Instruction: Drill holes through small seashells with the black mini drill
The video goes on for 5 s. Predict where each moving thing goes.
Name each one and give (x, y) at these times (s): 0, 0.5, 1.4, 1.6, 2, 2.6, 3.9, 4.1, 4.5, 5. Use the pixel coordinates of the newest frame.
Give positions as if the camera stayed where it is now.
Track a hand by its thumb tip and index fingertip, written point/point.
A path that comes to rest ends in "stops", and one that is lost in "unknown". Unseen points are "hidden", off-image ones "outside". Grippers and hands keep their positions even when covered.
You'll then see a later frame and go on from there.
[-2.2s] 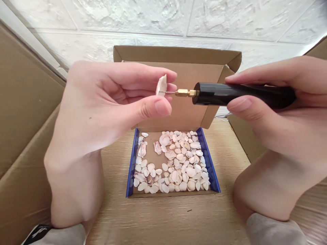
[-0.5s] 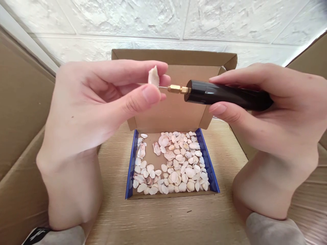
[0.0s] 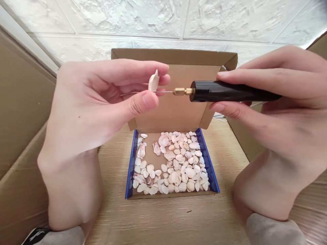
black mini drill: (228, 92) (228, 98) (224, 98) (222, 100) (223, 98) (225, 99) (224, 100) (222, 100) stops
left hand: (166, 105)/(167, 68) (168, 105)/(169, 71) (165, 109)/(165, 70) (163, 106)/(166, 71) (162, 109)/(165, 69) (164, 107)/(165, 71) (171, 103)/(171, 71) (168, 97)/(171, 71) (164, 99)/(170, 73) (163, 99)/(171, 73)
right hand: (220, 104)/(218, 76) (218, 106)/(218, 83) (219, 110)/(211, 90) (216, 107)/(207, 101) (216, 111)/(214, 76) (216, 108)/(212, 94) (216, 111)/(211, 89) (214, 112)/(208, 91) (213, 112)/(207, 94) (214, 111)/(210, 97)

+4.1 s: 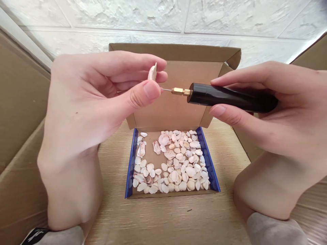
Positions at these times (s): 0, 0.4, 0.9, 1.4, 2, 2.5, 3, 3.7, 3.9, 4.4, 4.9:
left hand: (168, 94)/(171, 66) (164, 96)/(170, 68) (163, 96)/(171, 68) (163, 99)/(167, 65) (163, 99)/(166, 64) (163, 100)/(168, 65) (169, 98)/(174, 69) (165, 95)/(170, 67) (165, 97)/(170, 68) (165, 96)/(168, 68) (168, 92)/(166, 65)
right hand: (216, 110)/(211, 87) (216, 110)/(209, 91) (217, 109)/(212, 94) (216, 110)/(211, 93) (212, 111)/(211, 94) (213, 109)/(212, 90) (219, 108)/(218, 80) (218, 109)/(214, 85) (217, 109)/(212, 88) (218, 110)/(210, 87) (215, 111)/(210, 85)

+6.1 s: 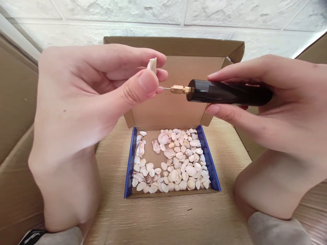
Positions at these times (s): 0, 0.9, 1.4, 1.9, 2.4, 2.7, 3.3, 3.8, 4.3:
black mini drill: (223, 93) (224, 94) (223, 96) (223, 96) (223, 96) (226, 92) (236, 82) stops
left hand: (166, 88)/(163, 60) (165, 88)/(165, 59) (165, 91)/(168, 61) (165, 96)/(169, 62) (165, 95)/(167, 61) (165, 96)/(166, 59) (162, 92)/(170, 58) (161, 91)/(167, 59) (161, 94)/(167, 63)
right hand: (218, 106)/(209, 80) (216, 106)/(207, 78) (217, 108)/(207, 83) (216, 109)/(207, 81) (215, 109)/(208, 82) (220, 106)/(213, 74) (225, 100)/(230, 56) (224, 97)/(232, 51) (225, 96)/(227, 60)

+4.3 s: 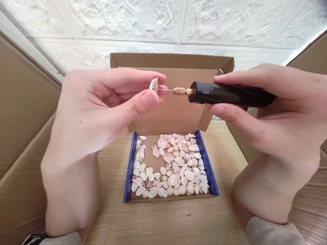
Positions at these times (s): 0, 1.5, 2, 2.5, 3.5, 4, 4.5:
small white seashell: (154, 86) (158, 90) (151, 83) (154, 89) (156, 92) (154, 91) (157, 92)
black mini drill: (226, 95) (213, 94) (221, 93) (222, 99) (224, 106) (221, 103) (224, 96)
left hand: (161, 105)/(167, 80) (163, 110)/(169, 83) (161, 99)/(166, 75) (161, 107)/(168, 81) (165, 109)/(169, 85) (165, 106)/(169, 83) (167, 110)/(174, 85)
right hand: (217, 106)/(215, 79) (211, 105)/(203, 76) (217, 105)/(217, 73) (216, 108)/(210, 87) (213, 108)/(208, 98) (213, 110)/(209, 92) (223, 104)/(216, 79)

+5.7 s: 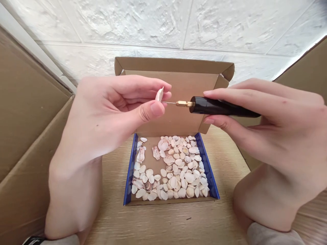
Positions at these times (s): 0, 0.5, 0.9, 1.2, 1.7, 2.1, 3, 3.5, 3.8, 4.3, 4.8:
black mini drill: (221, 108) (220, 115) (217, 115) (223, 110) (222, 116) (222, 116) (218, 115) (221, 112) (220, 115) (222, 116) (225, 116)
right hand: (216, 114)/(206, 99) (203, 125)/(209, 112) (206, 121)/(209, 119) (211, 119)/(209, 110) (207, 121)/(208, 115) (206, 121)/(206, 111) (208, 121)/(209, 104) (215, 117)/(208, 106) (211, 121)/(204, 114) (211, 119)/(209, 113) (213, 120)/(207, 109)

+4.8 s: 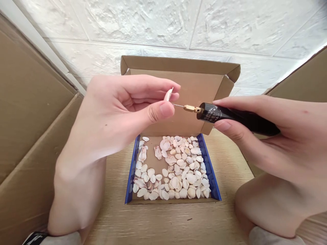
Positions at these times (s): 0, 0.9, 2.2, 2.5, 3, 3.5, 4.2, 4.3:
right hand: (220, 122)/(214, 110) (215, 123)/(213, 114) stops

